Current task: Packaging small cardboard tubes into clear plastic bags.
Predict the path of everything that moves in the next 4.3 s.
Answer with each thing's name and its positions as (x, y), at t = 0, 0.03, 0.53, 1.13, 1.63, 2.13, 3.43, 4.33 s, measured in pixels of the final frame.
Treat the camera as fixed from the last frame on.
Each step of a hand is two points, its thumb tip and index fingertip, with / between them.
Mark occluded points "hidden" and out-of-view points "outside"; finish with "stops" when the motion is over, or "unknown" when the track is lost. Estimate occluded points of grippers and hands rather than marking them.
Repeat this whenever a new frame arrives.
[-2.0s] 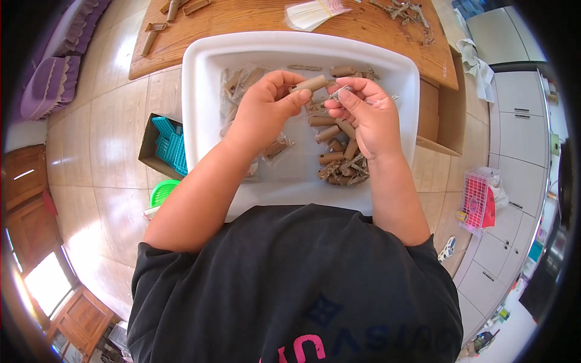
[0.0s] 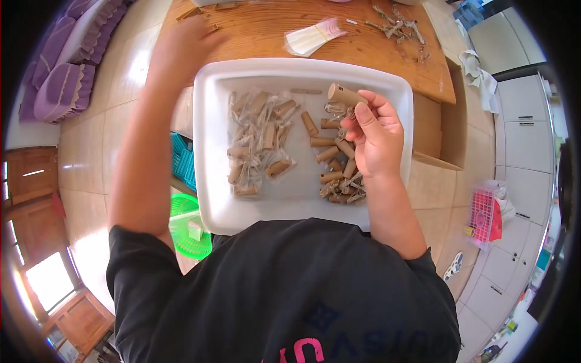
small brown cardboard tube: (346, 96) (347, 96) (342, 98) (345, 103) (327, 116) (320, 128) (304, 145) (297, 138)
small clear plastic bag: hidden hidden hidden (300, 117) (296, 124) (297, 153) (296, 154) (300, 151)
left hand: (226, 36)/(202, 37) (246, 34)/(220, 35) (270, 32)/(266, 30) (292, 117)/(285, 125) (296, 128)/(291, 126) (303, 151)/(303, 142) (307, 132)/(311, 136) (307, 148)/(303, 107)
right hand: (361, 104)/(360, 94) (361, 105)/(360, 94) (357, 105)/(355, 95) (355, 114)/(361, 98) (339, 122)/(340, 106) (334, 126)/(330, 114) (316, 136)/(317, 129) (313, 132)/(316, 133)

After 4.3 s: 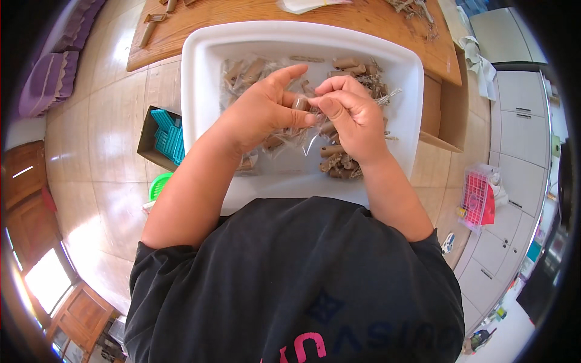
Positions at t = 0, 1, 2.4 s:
small brown cardboard tube: (300, 109) (305, 98) (309, 119)
small clear plastic bag: (302, 123) (310, 89) (310, 115)
left hand: (311, 119)/(305, 76) (299, 79)/(298, 72) (311, 93)/(320, 96)
right hand: (319, 102)/(321, 103) (312, 105)/(321, 75) (391, 65)/(380, 67)

